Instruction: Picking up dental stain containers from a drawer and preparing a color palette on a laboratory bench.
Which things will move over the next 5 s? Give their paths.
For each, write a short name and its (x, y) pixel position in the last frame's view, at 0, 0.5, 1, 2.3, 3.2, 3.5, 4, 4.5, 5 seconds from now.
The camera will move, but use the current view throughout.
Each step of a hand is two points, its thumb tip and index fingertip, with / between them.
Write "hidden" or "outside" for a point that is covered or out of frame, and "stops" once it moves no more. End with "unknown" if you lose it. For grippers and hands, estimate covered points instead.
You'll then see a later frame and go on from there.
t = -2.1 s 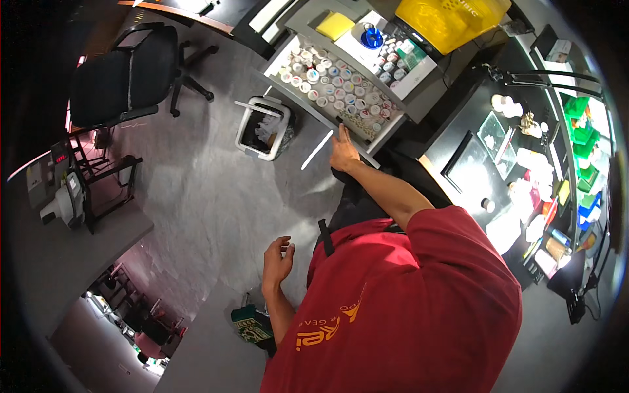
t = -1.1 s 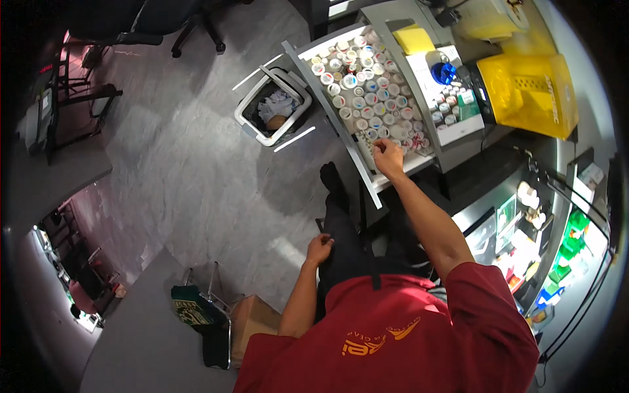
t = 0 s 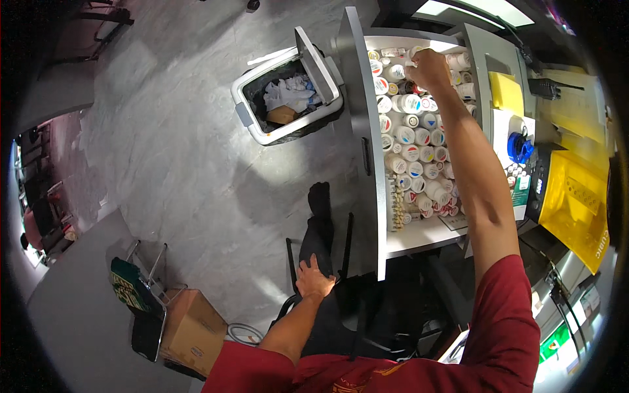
small glass bottle with white cap: hidden hidden hidden hidden (451, 75) (538, 263) outside (481, 372) (488, 346)
translucent white plastic bottle: hidden (410, 55) (417, 66) hidden hidden hidden hidden hidden hidden
left hand: (332, 276)/(312, 252) (330, 275)/(309, 253) (328, 273)/(309, 252) (327, 272)/(307, 253) (340, 253)/(327, 228) (345, 250)/(335, 229) (339, 245)/(332, 224) (339, 241)/(334, 221) (338, 239)/(332, 220)
right hand: (406, 65)/(413, 58) (420, 47)/(417, 51) (422, 38)/(415, 42) (389, 51)/(398, 40) (456, 60)/(457, 57) (558, 224)/(561, 214) outside (491, 362)/(500, 360) (498, 334)/(507, 332)

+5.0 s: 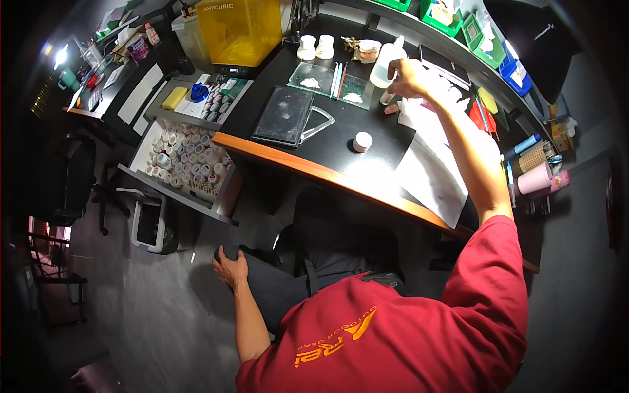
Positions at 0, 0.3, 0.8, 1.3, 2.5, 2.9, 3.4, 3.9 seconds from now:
grey drawer of stain jars: (187, 162) (187, 162) (187, 162) (187, 162) (170, 137) hidden hidden hidden
left hand: (240, 251)/(219, 244) (239, 251)/(219, 244) (240, 250)/(221, 244) (239, 238)/(216, 232) (247, 184)/(233, 173) (259, 222)/(257, 213) (269, 228)/(265, 211) (294, 220)/(288, 218)
right hand: (390, 87)/(393, 75) (406, 59)/(402, 63) (392, 104)/(400, 93) (446, 119)/(451, 106) (488, 199)/(487, 205) (487, 202)/(484, 208) (489, 211)/(485, 217) (549, 202)/(546, 202)

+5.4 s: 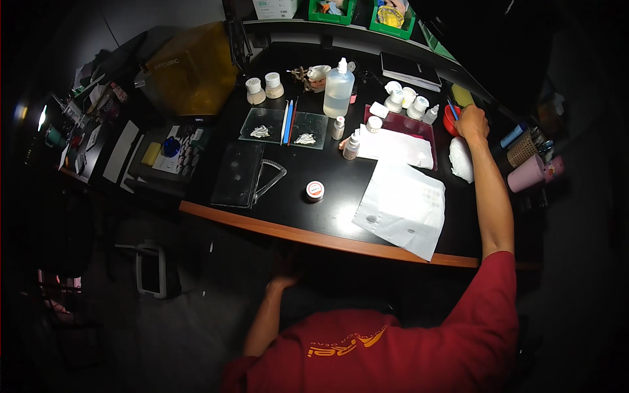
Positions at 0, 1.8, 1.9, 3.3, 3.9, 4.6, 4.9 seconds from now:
blue-handled brush: (453, 109) (473, 162) (472, 161) (472, 167) (484, 207) (487, 218) (487, 218)
left hand: (307, 266)/(296, 242) (454, 183)/(467, 161) (455, 183)/(467, 161) (455, 183)/(458, 160) (454, 184)/(459, 159) (311, 289)/(315, 282) (252, 297)/(252, 301)
right hand: (460, 118)/(462, 112) (480, 171)/(477, 162) (480, 170)/(476, 162) (479, 185)/(476, 172) (486, 218)/(489, 208) (432, 281)/(432, 273) (395, 283)/(396, 278)

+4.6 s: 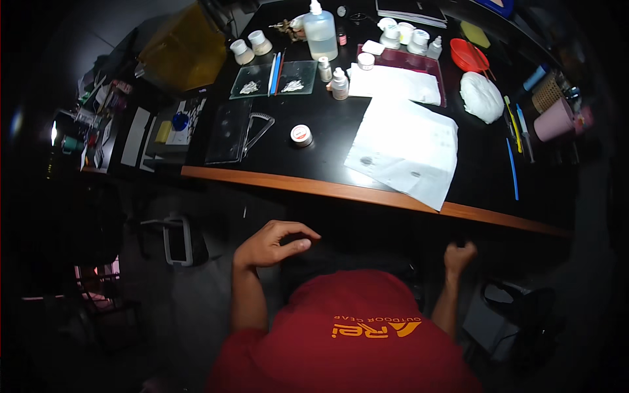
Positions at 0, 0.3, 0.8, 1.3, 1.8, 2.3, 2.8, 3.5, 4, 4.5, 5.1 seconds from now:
large white tissue sheet: (406, 149) (406, 149) (406, 149) (406, 149) (406, 149) (406, 149) (406, 149) (405, 151) (407, 149) (410, 175) (390, 232)
left hand: (310, 242)/(317, 235) (275, 255)/(276, 259) (294, 268)/(296, 280) (301, 229)/(297, 239) (303, 281)/(301, 280) (303, 292)/(301, 290) (299, 299)/(298, 300) (366, 129)/(360, 109) (364, 122)/(355, 101) (402, 224)/(402, 226) (384, 249)/(360, 209)
right hand: (458, 240)/(458, 231) (421, 240)/(423, 235) (429, 222)/(430, 219) (426, 235)/(427, 227) (426, 281)/(420, 278) (414, 279)/(419, 273) (405, 266)/(409, 264) (458, 129)/(464, 130) (456, 125)/(456, 129) (467, 192)/(480, 181) (412, 252)/(413, 234)

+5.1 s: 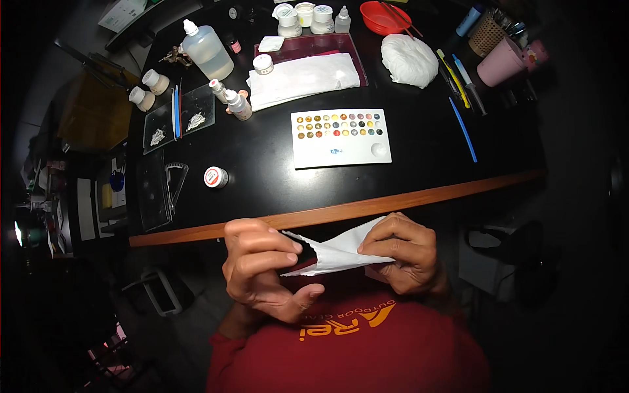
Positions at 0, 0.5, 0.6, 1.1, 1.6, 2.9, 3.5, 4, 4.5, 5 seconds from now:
large white tissue sheet: (339, 252) (334, 245) (330, 247) (328, 236) (331, 241) (324, 212) (344, 246) (415, 174) (419, 145) (393, 141)
white stain color palette: (341, 138) (341, 138) (341, 138) (341, 138) (341, 138) (341, 138) (341, 138) (341, 138) (357, 138) (360, 143)
left hand: (332, 285)/(291, 257) (320, 255)/(300, 256) (312, 254)/(294, 256) (297, 229)/(275, 213) (323, 238)/(306, 237) (321, 241)/(313, 208) (323, 257)/(330, 248) (336, 165)/(337, 125) (344, 160)/(368, 102) (338, 165)/(363, 103)
right hand: (371, 261)/(364, 248) (368, 257)/(357, 245) (374, 253)/(364, 244) (375, 234)/(369, 231) (344, 254)/(340, 230) (346, 233)/(354, 214) (361, 255)/(365, 249) (442, 161)/(444, 146) (421, 156)/(418, 145) (411, 150)/(394, 128)

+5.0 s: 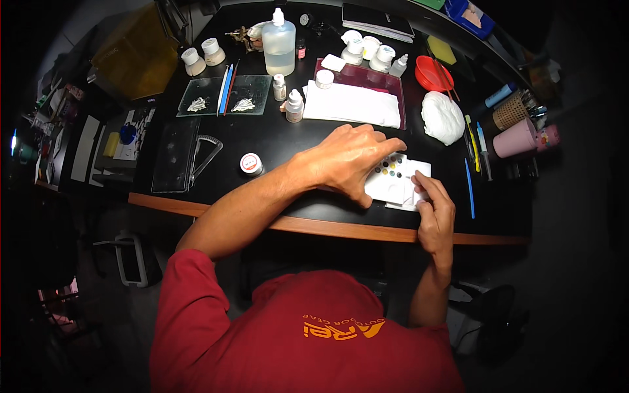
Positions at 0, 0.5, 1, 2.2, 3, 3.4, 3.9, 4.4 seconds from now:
white stain color palette: (384, 178) (389, 181) (359, 172) stops
small white square pad: (333, 63) (333, 63) hidden (374, 58) (380, 71) stops
left hand: (363, 191)/(400, 145) (395, 199)/(398, 153) (401, 182)/(386, 174) (370, 104)/(368, 104) (372, 53)/(368, 51) (372, 58)/(369, 57) (367, 55)/(365, 55) (348, 46)/(344, 42)
right hand: (425, 196)/(416, 173) (363, 63)/(359, 59) (348, 61)/(342, 59) (385, 56)/(384, 56) (377, 61)/(375, 58) (373, 65)/(372, 62) (377, 61)/(376, 59) (397, 56)/(393, 57)

